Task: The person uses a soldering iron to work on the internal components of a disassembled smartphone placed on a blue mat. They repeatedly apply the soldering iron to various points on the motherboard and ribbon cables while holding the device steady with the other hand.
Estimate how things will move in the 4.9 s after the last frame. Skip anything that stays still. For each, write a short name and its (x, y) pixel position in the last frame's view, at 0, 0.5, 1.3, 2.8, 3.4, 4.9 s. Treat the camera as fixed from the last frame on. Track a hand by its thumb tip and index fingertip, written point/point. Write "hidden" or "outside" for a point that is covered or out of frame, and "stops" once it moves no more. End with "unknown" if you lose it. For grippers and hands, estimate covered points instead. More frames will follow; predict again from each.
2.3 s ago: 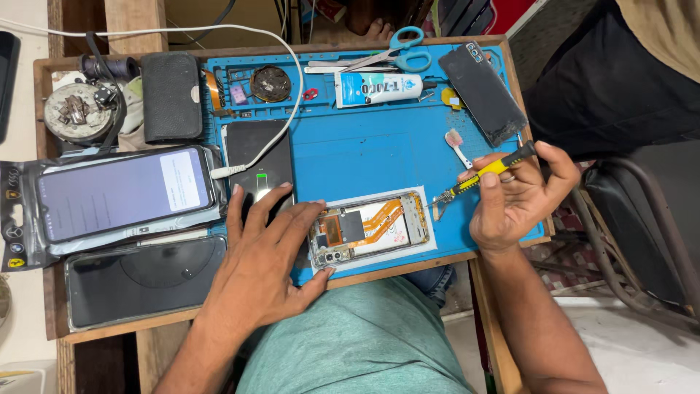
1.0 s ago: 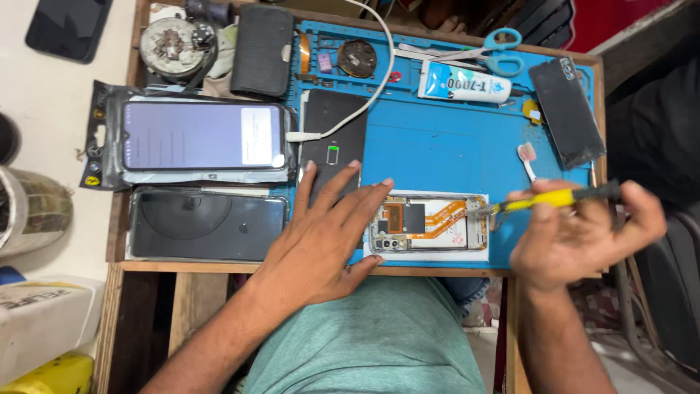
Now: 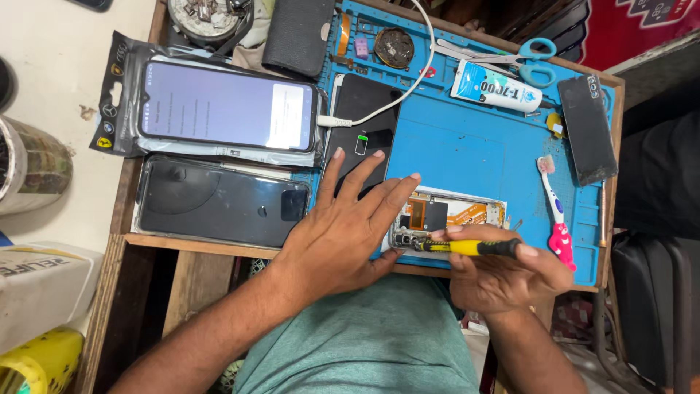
yellow and black screwdriver: (459, 247) (434, 251) (420, 244) (420, 248) (426, 240) (435, 250)
left hand: (397, 257)/(410, 175) (399, 257)/(412, 174) (391, 253)/(403, 173) (389, 252)/(400, 181) (391, 249)/(404, 184) (395, 254)/(404, 190)
right hand: (460, 247)/(516, 249) (431, 260)/(482, 250) (417, 242)/(459, 229) (415, 260)/(458, 245) (412, 248)/(459, 239) (427, 276)/(482, 248)

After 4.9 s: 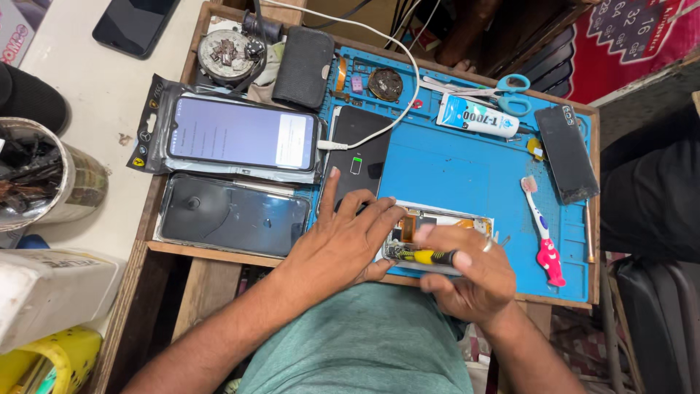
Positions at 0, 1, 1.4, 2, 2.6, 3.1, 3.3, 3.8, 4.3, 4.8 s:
yellow and black screwdriver: (421, 256) (562, 178) (545, 174) (541, 171) (543, 220) (509, 226) (510, 228) (502, 226) (500, 228) (501, 235)
left hand: (390, 267)/(397, 207) (398, 275)/(403, 207) (398, 273)/(407, 211) (396, 269)/(407, 208) (422, 271)/(439, 227) (452, 247)/(451, 232) (454, 247)/(449, 238) (455, 248)/(447, 235) (452, 247)/(444, 234) (444, 238)/(438, 235)
right hand: (416, 283)/(460, 251) (552, 179)/(613, 186) (537, 174)/(595, 177) (533, 172)/(590, 174) (544, 225)/(597, 215) (515, 234)/(559, 208) (517, 235)/(559, 209) (511, 225)/(536, 204) (510, 225)/(532, 208) (504, 233)/(534, 219)

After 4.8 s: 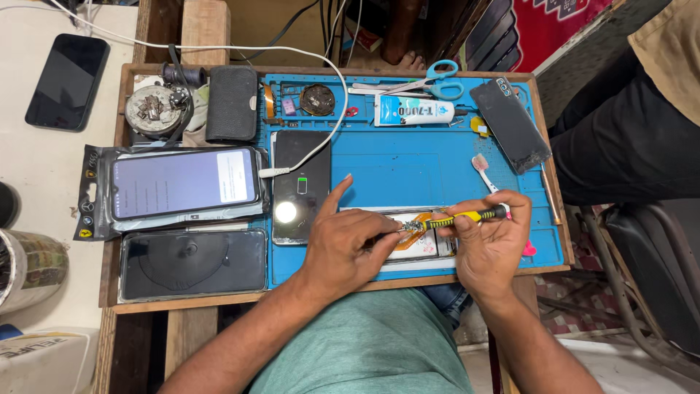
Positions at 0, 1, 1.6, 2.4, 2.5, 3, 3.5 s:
yellow and black screwdriver: (460, 219) (489, 212) (478, 228) (471, 214) (489, 210) (522, 220) (482, 235)
left hand: (403, 236)/(396, 234) (383, 232)/(385, 230) (390, 235)/(389, 229) (395, 238)/(396, 233) (395, 238)/(395, 235) (396, 239)/(397, 232) (399, 242)/(398, 235)
right hand: (462, 217)/(489, 196) (493, 210)/(525, 192) (475, 232)/(518, 215) (475, 210)/(508, 185) (490, 210)/(534, 184) (512, 223)/(591, 222) (474, 243)/(547, 235)

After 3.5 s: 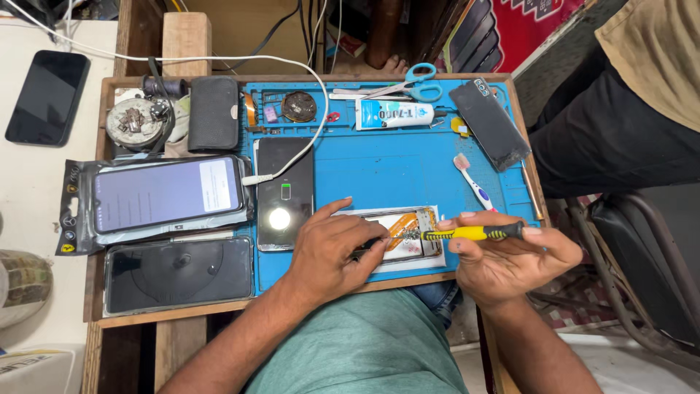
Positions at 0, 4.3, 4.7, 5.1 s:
yellow and black screwdriver: (464, 233) hidden (463, 186) (452, 200)

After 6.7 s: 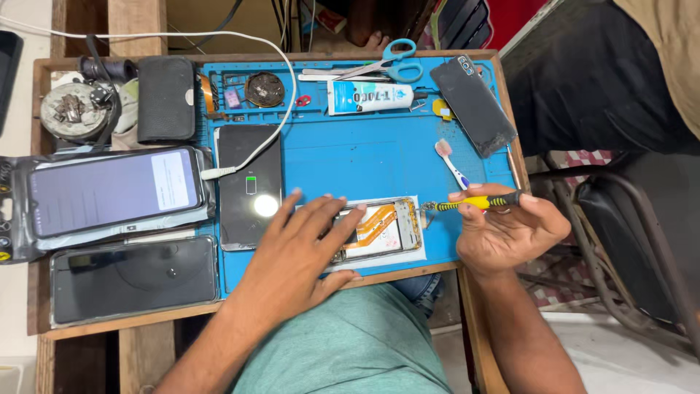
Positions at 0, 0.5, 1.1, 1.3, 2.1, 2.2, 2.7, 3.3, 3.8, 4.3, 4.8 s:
yellow and black screwdriver: (471, 202) (476, 202) (472, 205) (471, 204) (454, 202) (452, 198) (453, 198) (461, 195) (463, 199) (452, 208) (443, 198)
left hand: (358, 278)/(358, 205) (329, 274)/(323, 199) (320, 279)/(312, 197) (320, 279)/(308, 195) (319, 280)/(297, 189) (318, 279)/(296, 188) (316, 278)/(305, 198) (309, 287)/(316, 278) (303, 292)/(305, 287) (330, 300)/(313, 274) (333, 277)/(321, 221)
right hand: (466, 203)/(521, 199) (472, 201)/(524, 197) (467, 204)/(517, 199) (466, 203)/(518, 198) (438, 209)/(493, 191) (439, 211)/(493, 188) (444, 207)/(489, 187) (453, 198)/(501, 184) (453, 200)/(501, 191) (445, 215)/(493, 200) (435, 211)/(477, 184)

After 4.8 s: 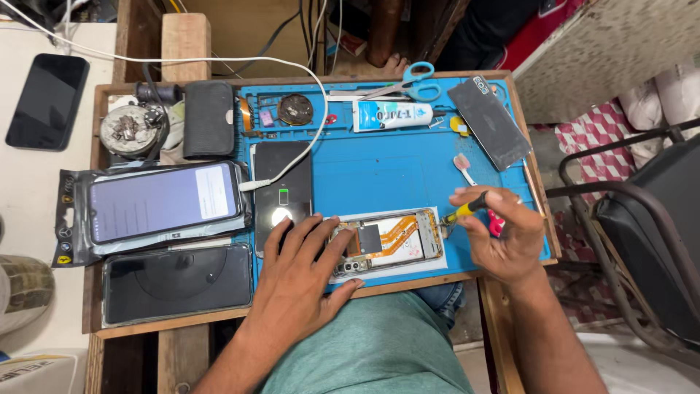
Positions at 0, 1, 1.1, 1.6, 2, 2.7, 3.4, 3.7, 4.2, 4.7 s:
yellow and black screwdriver: (464, 210) (462, 211) (466, 213) (471, 212) (506, 209) (470, 242) (465, 198) (460, 202) (460, 209) (458, 216)
left hand: (358, 285)/(347, 231) (365, 287)/(369, 225) (365, 289)/(369, 229) (368, 286)/(369, 240) (389, 286)/(388, 252) (408, 279)/(406, 271) (388, 261)/(384, 243) (406, 250)/(400, 234) (404, 245)/(400, 234) (401, 247)/(399, 240)
right hand: (456, 222)/(497, 197) (452, 227)/(498, 202) (448, 220)/(500, 200) (461, 217)/(511, 199) (497, 215)/(554, 192) (459, 252)/(514, 219) (461, 208)/(504, 167) (457, 212)/(497, 169) (452, 221)/(501, 181) (445, 223)/(500, 192)

